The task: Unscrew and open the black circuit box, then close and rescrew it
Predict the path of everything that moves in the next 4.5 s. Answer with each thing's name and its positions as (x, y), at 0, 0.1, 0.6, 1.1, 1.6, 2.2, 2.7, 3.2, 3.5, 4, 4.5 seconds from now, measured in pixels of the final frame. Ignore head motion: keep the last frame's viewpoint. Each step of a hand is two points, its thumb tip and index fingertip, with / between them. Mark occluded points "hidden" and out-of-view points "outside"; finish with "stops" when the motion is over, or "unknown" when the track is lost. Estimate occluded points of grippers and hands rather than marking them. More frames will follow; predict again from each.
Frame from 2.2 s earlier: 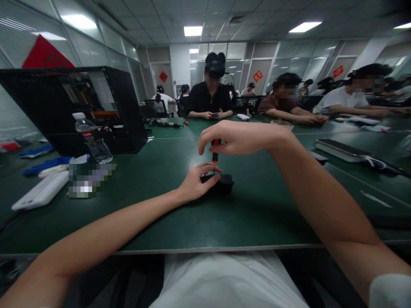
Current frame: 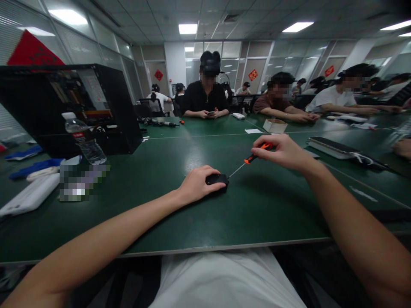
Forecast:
orange and black screwdriver: (249, 160) (248, 160) (246, 161) (250, 161) (248, 162) (245, 165) (245, 166) (238, 171) (238, 171) (234, 175) (231, 171)
left hand: (225, 186)/(221, 177) (225, 185)/(221, 177) (224, 185)/(221, 177) (224, 185)/(221, 177) (224, 186)/(222, 177) (220, 196)/(222, 182) (219, 191)/(220, 181) (219, 190)/(222, 177) (220, 190)/(222, 175) (218, 183)/(219, 172) (218, 189)/(222, 175)
right hand: (251, 152)/(253, 154) (250, 153)/(252, 154) (249, 154)/(250, 156) (250, 154)/(252, 156) (245, 154)/(249, 160) (241, 157)/(248, 166) (242, 158)/(251, 165) (234, 162)/(241, 169) (232, 163)/(238, 170) (230, 170)/(240, 178) (231, 175)/(239, 174)

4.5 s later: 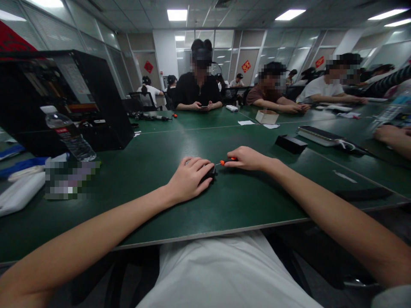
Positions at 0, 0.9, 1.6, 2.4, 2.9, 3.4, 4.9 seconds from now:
orange and black screwdriver: (224, 162) (225, 161) (219, 161) (215, 165) (214, 164) (216, 165) (212, 164)
left hand: (211, 179)/(214, 166) (217, 191)/(216, 179) (199, 175)/(199, 154) (200, 176)/(198, 165) stops
right hand: (223, 166)/(232, 165) (223, 165)/(233, 165) (218, 165)/(228, 167) (217, 167)/(227, 166) (216, 168)/(226, 167) (218, 169)/(227, 167) (217, 167)/(217, 166)

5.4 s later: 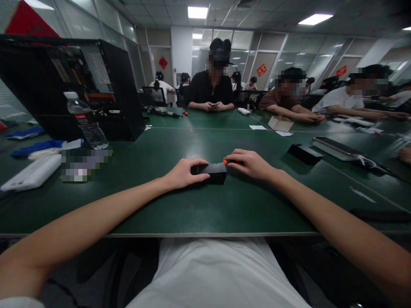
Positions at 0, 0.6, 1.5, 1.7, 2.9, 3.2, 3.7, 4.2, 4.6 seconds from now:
orange and black screwdriver: (227, 161) (223, 166) (228, 177) stops
left hand: (210, 177)/(210, 166) (211, 179)/(212, 167) (210, 179)/(212, 167) (210, 179)/(212, 168) (194, 179)/(200, 168) (196, 178)/(200, 168) (196, 177)/(200, 168) (196, 175)/(199, 165) (198, 173)/(199, 164)
right hand: (229, 165)/(223, 162) (225, 172)/(219, 168) (222, 180)/(221, 171) (222, 180)/(220, 171) (223, 179)/(221, 169) stops

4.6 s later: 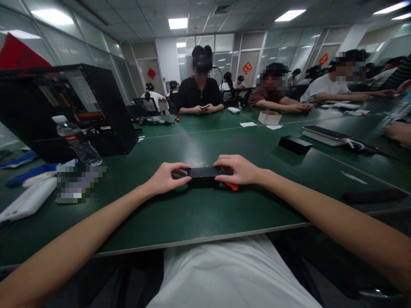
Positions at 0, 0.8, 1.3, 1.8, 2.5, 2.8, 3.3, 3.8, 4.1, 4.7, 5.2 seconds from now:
left hand: (191, 179)/(192, 170) (191, 180)/(192, 171) (191, 181)/(191, 171) (192, 181)/(192, 171) (193, 181)/(193, 171) (192, 182)/(192, 172) (191, 180)/(192, 172) (189, 169)/(190, 175) stops
right hand: (215, 180)/(214, 170) (215, 180)/(213, 171) (216, 181)/(213, 172) (216, 180)/(214, 171) (217, 180)/(215, 171) (216, 180)/(213, 171) (215, 178)/(212, 172) (214, 169)/(220, 175) (213, 166)/(221, 173) (212, 164)/(223, 174) (214, 167)/(221, 174)

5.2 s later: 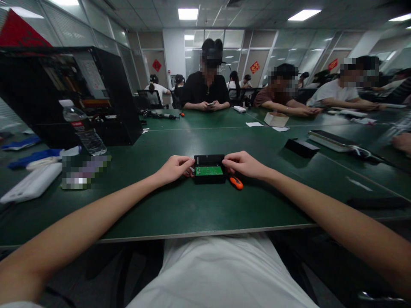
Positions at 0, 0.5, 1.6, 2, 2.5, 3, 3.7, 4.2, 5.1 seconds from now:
black box with green circuit board: (209, 174) (209, 174) (209, 174) (209, 174) (209, 174) (209, 174) (209, 174) (210, 176) (318, 153)
flat black box lid: (209, 160) (209, 160) (210, 160) (209, 160) (210, 160) (210, 161) (208, 162) (197, 158) (183, 163)
left hand: (198, 161)/(197, 169) (198, 163)/(198, 169) (199, 166)/(198, 170) (198, 166)/(198, 170) (198, 166)/(198, 169) (199, 166)/(198, 170) (199, 166)/(200, 160) (187, 158)/(188, 152) (188, 151)/(187, 154)
right hand: (222, 163)/(228, 170) (222, 166)/(227, 170) (223, 167)/(226, 172) (223, 166)/(225, 171) (223, 164)/(227, 170) (222, 164)/(227, 171) (221, 164)/(228, 172) (217, 174)/(213, 167) (311, 152)/(315, 142)

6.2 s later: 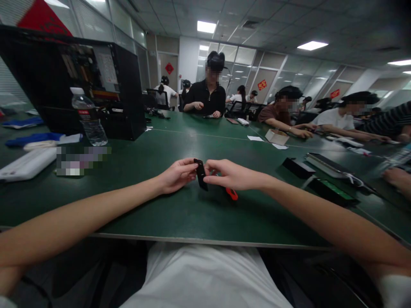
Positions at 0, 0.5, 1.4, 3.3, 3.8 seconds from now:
flat black box lid: (201, 174) (245, 153) (335, 185) (324, 164) (321, 165)
left hand: (200, 166)/(199, 163) (201, 165)/(204, 164) (204, 169)/(206, 170) stops
right hand: (206, 179)/(211, 177) (250, 164)/(249, 156) (327, 187)/(338, 190) (309, 168)/(324, 178) (303, 170)/(312, 177)

